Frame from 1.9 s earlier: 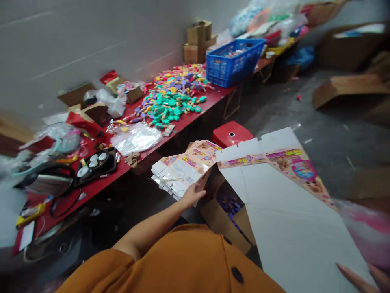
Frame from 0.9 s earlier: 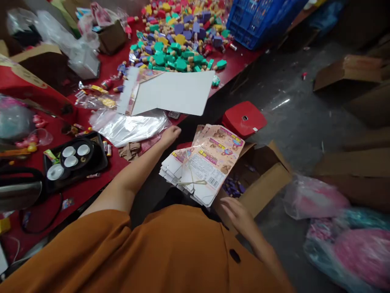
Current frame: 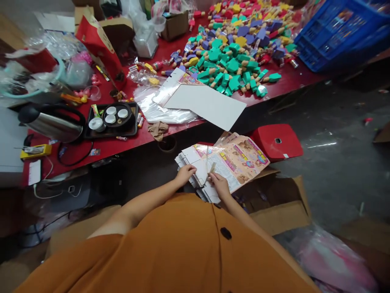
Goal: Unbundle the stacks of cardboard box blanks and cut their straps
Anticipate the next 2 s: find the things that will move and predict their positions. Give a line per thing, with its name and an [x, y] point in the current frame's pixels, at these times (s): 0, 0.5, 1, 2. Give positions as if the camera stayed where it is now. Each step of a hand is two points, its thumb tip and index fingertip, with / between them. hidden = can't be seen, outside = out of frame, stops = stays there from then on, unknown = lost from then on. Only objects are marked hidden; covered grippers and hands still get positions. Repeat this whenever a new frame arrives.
left hand: [195, 171]/[196, 170] [208, 174]/[209, 174] [202, 170]/[201, 171] [198, 168]/[201, 175]
right hand: [209, 173]/[206, 175] [211, 178]/[209, 178] [213, 176]/[211, 178] [229, 161]/[225, 159]

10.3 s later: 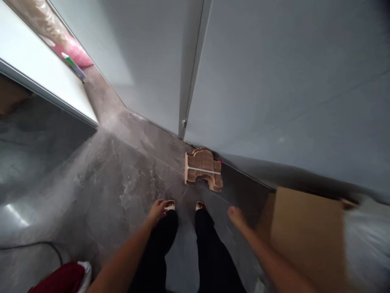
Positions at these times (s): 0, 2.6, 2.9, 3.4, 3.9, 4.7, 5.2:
strapped bundle of white die-cut cardboard blanks: [203, 169] [201, 171] [197, 169] [193, 172] [181, 174] [194, 186] [197, 193]
left hand: [164, 201]/[164, 202] [198, 170]/[198, 171] [192, 164]/[190, 163] [188, 170]/[184, 165] [178, 167]/[173, 166] [194, 169]/[193, 171] [198, 178]/[193, 179]

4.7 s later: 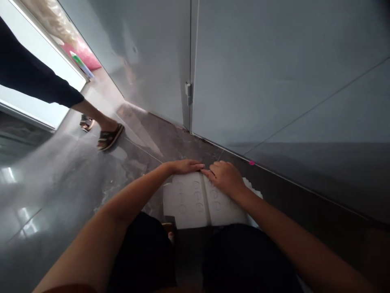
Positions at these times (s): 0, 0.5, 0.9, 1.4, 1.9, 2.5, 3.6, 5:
strapped bundle of white die-cut cardboard blanks: [204, 199] [210, 214] [208, 193] [203, 195] [202, 196] [204, 197] [208, 205] [210, 217]
left hand: [204, 165]/[202, 171] [212, 182]/[202, 185] [206, 177]/[199, 166] [213, 200]/[208, 195] [210, 225]/[202, 215] [210, 226]/[200, 218] [206, 170]/[202, 179] [216, 182]/[203, 188]
right hand: [200, 169]/[209, 173] [211, 175]/[219, 182] [239, 184]/[243, 182] [230, 188]/[238, 188] [230, 190]/[236, 190] [230, 190]/[232, 183] [225, 174]/[229, 164] [207, 191]/[213, 185]

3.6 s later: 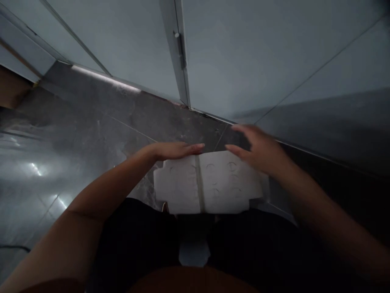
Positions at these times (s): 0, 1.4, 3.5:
strapped bundle of white die-cut cardboard blanks: [207, 182] [209, 194] [206, 177]
left hand: [203, 143]/[201, 156] [215, 157]/[202, 165] [208, 145]/[204, 151]
right hand: [227, 147]/[232, 135] [206, 167]/[213, 160] [240, 153]/[242, 149]

